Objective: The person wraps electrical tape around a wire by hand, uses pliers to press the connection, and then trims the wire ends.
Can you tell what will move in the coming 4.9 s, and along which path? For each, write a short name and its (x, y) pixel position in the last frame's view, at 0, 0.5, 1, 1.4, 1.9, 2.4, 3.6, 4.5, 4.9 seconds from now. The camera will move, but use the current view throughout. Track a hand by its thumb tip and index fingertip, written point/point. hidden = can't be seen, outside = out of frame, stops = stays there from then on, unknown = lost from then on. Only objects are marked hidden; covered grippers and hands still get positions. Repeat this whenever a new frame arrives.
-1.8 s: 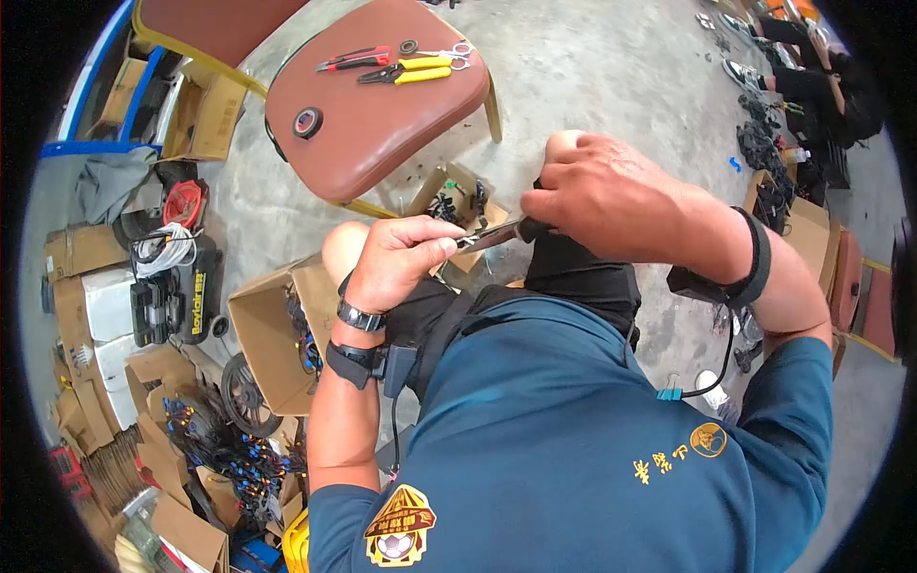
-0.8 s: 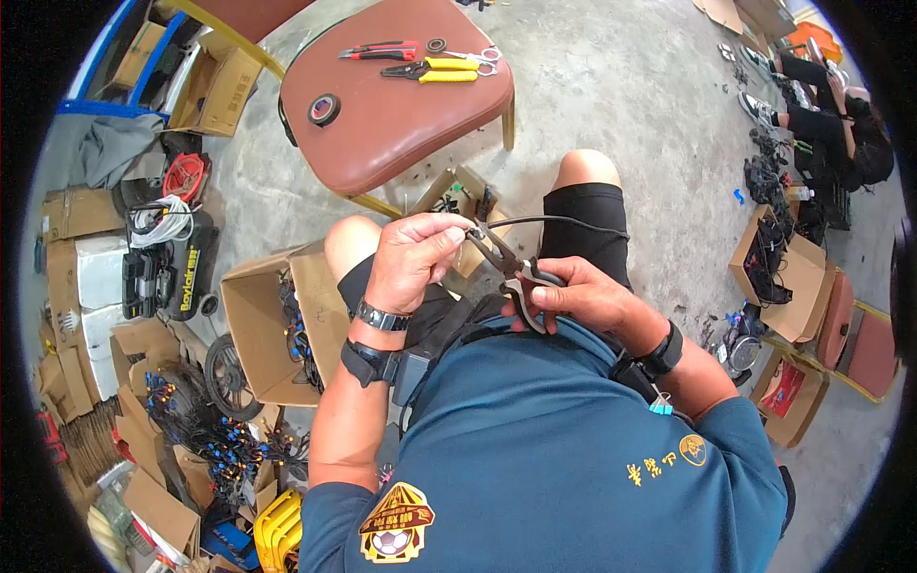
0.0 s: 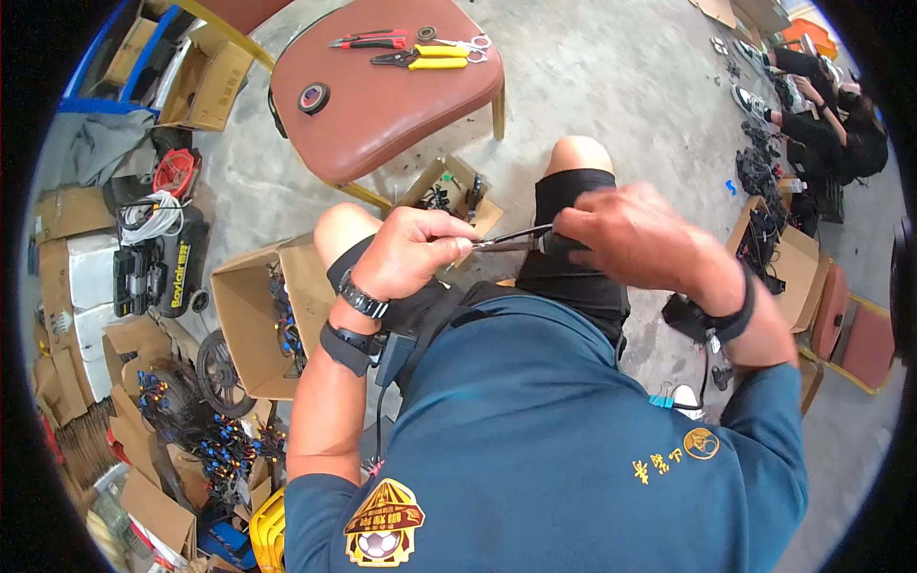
needle-nose pliers with black and grey handles: (536, 244) (543, 233) (510, 253) (509, 253) (524, 248) (533, 244) (492, 251) (528, 231) (478, 111)
black cable with spliced wires: (524, 232) (481, 215) (511, 205) (512, 211) (511, 221) (505, 212) (519, 201) (478, 229) (512, 217)
left hand: (466, 245)/(476, 239) (432, 227)/(441, 211) (448, 219)/(452, 207) (447, 223)/(451, 212) (451, 238)/(457, 227) (437, 225)/(441, 219) (447, 218)/(447, 204) (436, 237)/(443, 232) (449, 243)/(447, 233)
right hand: (583, 257)/(577, 232) (555, 257)/(552, 259) (526, 270)/(512, 277) (525, 269)/(516, 277) (537, 266)/(540, 270) (559, 263)/(559, 247) (509, 268)/(493, 273) (568, 237)/(571, 217) (484, 119)/(497, 122)

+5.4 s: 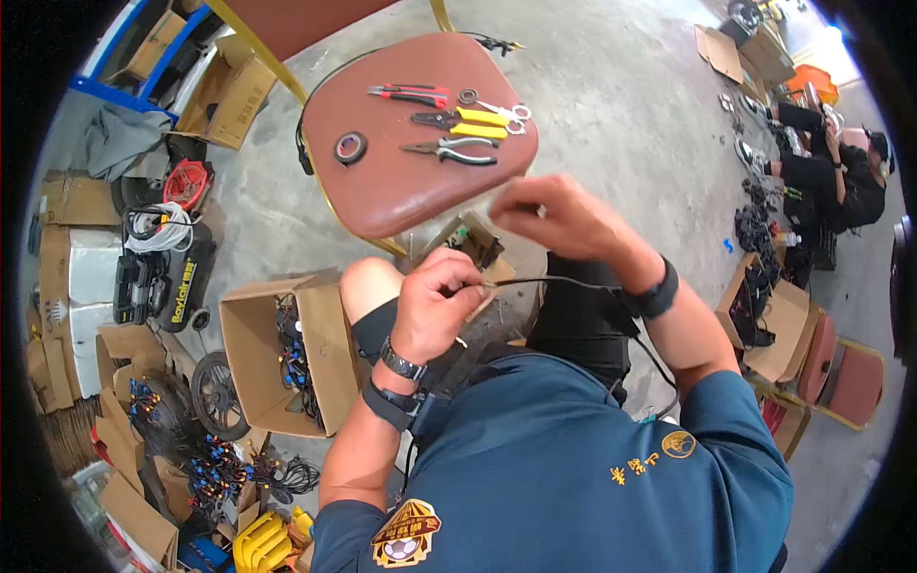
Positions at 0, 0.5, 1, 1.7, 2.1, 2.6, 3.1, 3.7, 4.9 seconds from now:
black cable with spliced wires: (537, 279) (545, 332) (541, 331) (514, 319) (518, 327) (517, 328) (507, 326) (518, 335) (515, 333)
left hand: (482, 295)/(480, 289) (513, 347)/(519, 337) (517, 342)/(524, 335) (485, 307)/(481, 311) (483, 337)/(501, 310) (489, 324)/(486, 321) (469, 316)/(461, 324) (482, 352)/(494, 336) (488, 327)/(483, 330)
right hand: (508, 223)/(497, 214) (551, 341)/(543, 332) (546, 341)/(542, 330) (531, 328)/(537, 321) (533, 334)/(536, 327) (532, 337)/(536, 329) (535, 334)/(547, 329) (531, 342)/(538, 333) (532, 342)/(543, 333)

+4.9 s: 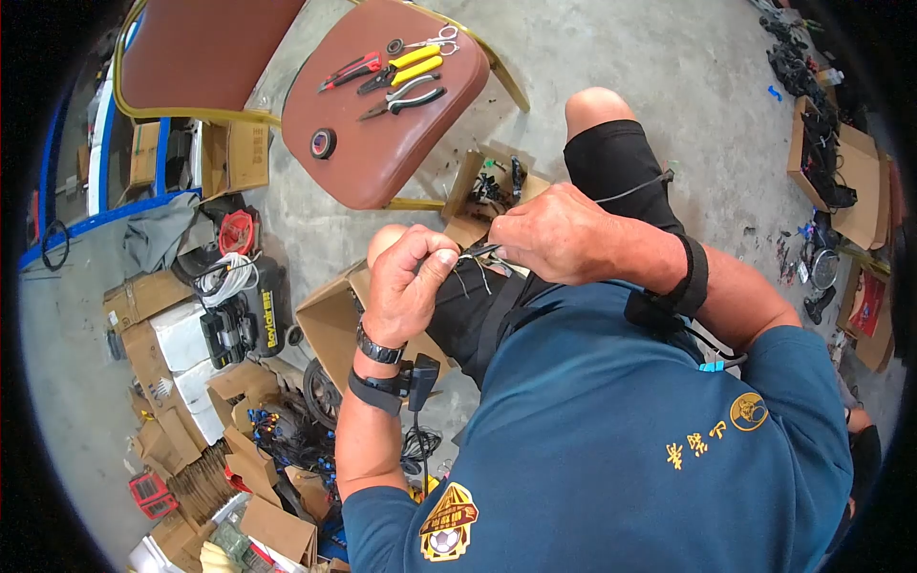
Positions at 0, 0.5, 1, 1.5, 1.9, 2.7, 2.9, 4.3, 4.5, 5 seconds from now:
needle-nose pliers with black and grey handles: (398, 102) (398, 102) (398, 102) (398, 102) (398, 102) (414, 105) (456, 111) (500, 208) (501, 208) (512, 197)
black cable with spliced wires: (486, 251) (484, 242) (481, 241) (489, 217) (464, 213) (477, 194) (494, 188) (479, 222) (476, 224) (488, 223)
left hand: (452, 254)/(451, 258) (455, 245)/(454, 251) (451, 238)/(448, 249) (427, 224)/(439, 225) (446, 231)/(445, 219) (439, 223)/(440, 212) (445, 221)/(443, 209) (456, 241)/(453, 235) stops
right hand: (511, 254)/(518, 241) (513, 244)/(523, 232) (516, 240)/(519, 233) (512, 219)/(513, 209) (478, 205)/(475, 196) (430, 108)/(419, 97) (485, 113)/(470, 106) (537, 225)/(525, 202) (535, 227)/(522, 203) (537, 209)/(513, 188)

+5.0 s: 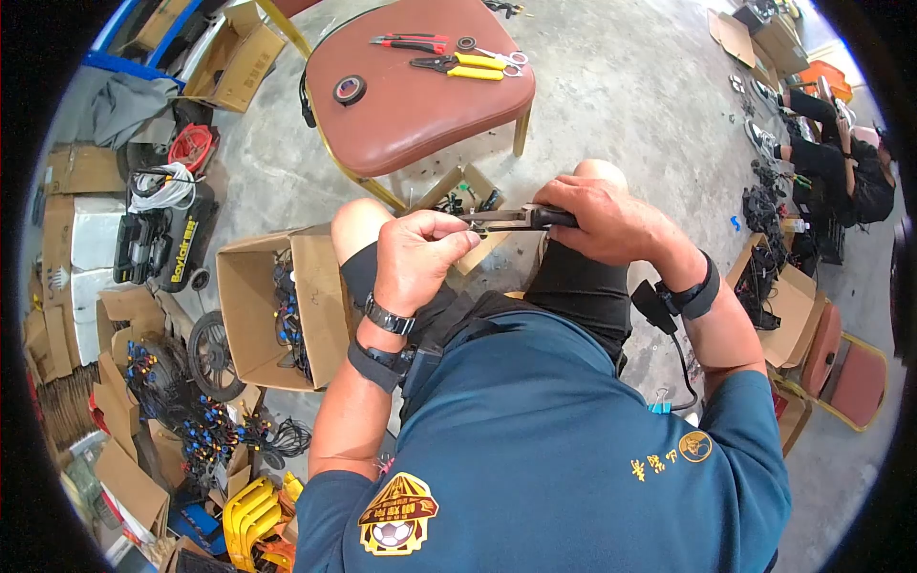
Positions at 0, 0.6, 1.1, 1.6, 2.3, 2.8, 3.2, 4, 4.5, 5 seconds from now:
needle-nose pliers with black and grey handles: (529, 218) (523, 216) (505, 208) (576, 185) (511, 252) (507, 251) (515, 259) (540, 258) (548, 257) (524, 257)
black cable with spliced wires: (509, 229) (539, 249) (546, 259) (527, 233) (547, 217) (546, 220) (547, 225) (533, 238) (547, 214) (552, 207)
left hand: (473, 239)/(467, 230) (480, 257)/(477, 252) (487, 273)/(484, 270) (466, 245)/(463, 229) (478, 223)/(478, 210) (477, 225)/(478, 215) (478, 233)/(479, 224) (481, 244)/(481, 237) (478, 222)/(479, 206) (485, 212)/(485, 201)
right hand: (558, 235)/(543, 209) (558, 209)/(538, 186) (505, 163)/(496, 155) (570, 216)/(573, 210) (511, 274)/(486, 289) (506, 272)/(482, 290) (515, 275)/(498, 299) (548, 278)/(539, 293) (551, 281)/(524, 292) (518, 276)/(494, 287)

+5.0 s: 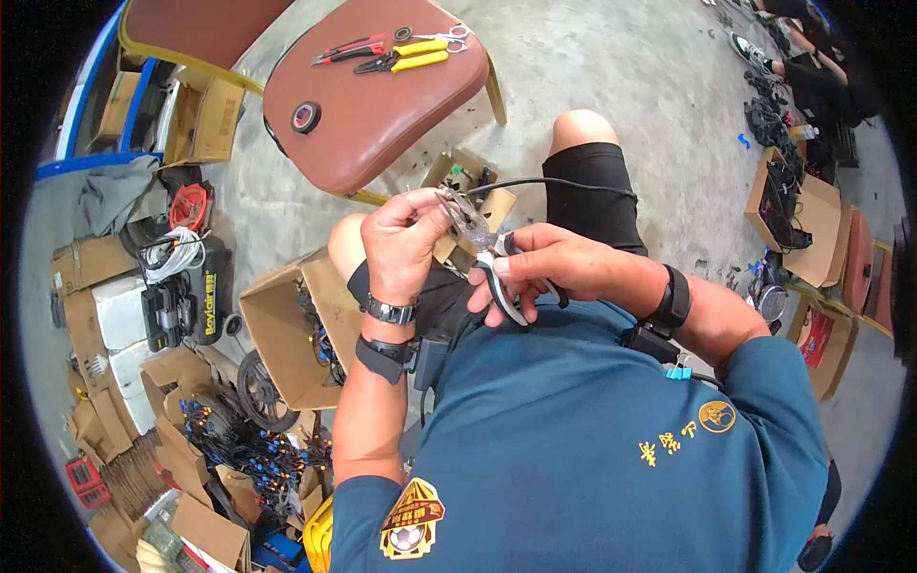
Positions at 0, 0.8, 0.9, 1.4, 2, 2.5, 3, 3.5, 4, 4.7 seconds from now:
needle-nose pliers with black and grey handles: (487, 248) (477, 242) (481, 241) (529, 227) (541, 197) (514, 157) (360, 74) (370, 78) stops
black cable with spliced wires: (519, 180) (535, 176) (534, 178) (484, 232) (502, 188) (493, 193) (487, 215) (439, 212) (448, 221) (446, 216)
left hand: (449, 206)/(447, 194) (449, 206)/(446, 192) (445, 207)/(441, 192) (458, 240)/(466, 233) (448, 212)/(449, 204) (435, 219)/(433, 207) (438, 255)/(432, 255) (433, 219)/(430, 215) (443, 228)/(441, 219) (437, 212)/(436, 203)
right hand: (495, 265)/(478, 280) (482, 265)/(472, 280) (487, 260)/(479, 279) (567, 251)/(573, 226) (541, 214)/(521, 204) (539, 179)/(509, 155) (367, 102)/(346, 88) (449, 210)/(445, 205) (461, 229)/(458, 222) (464, 215)/(460, 208)

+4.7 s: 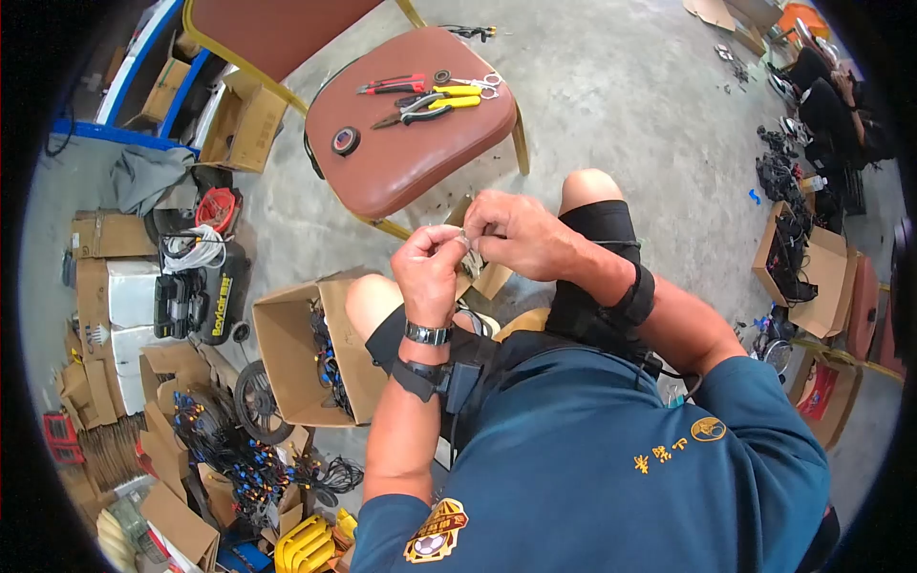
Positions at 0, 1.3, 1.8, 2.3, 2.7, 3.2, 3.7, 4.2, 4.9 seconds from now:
black cable with spliced wires: (467, 244) (478, 240) (481, 256) (481, 246) (490, 257) (490, 262) (485, 269) (488, 280) (489, 288)
left hand: (459, 239)/(459, 232) (469, 250)/(469, 242) (478, 262)/(478, 262) (472, 251)/(476, 233) (476, 258)/(484, 253) (473, 254)/(474, 252) (465, 262)/(480, 248) (478, 276)/(485, 273) (478, 286)/(487, 280)
right hand: (483, 244)/(480, 237) (489, 240)/(498, 236) (503, 246)/(502, 239) (499, 249)/(491, 244) (508, 259)/(500, 255) (507, 262)/(506, 256) (506, 266)/(503, 264) (509, 278)/(504, 275) (514, 283)/(505, 278)

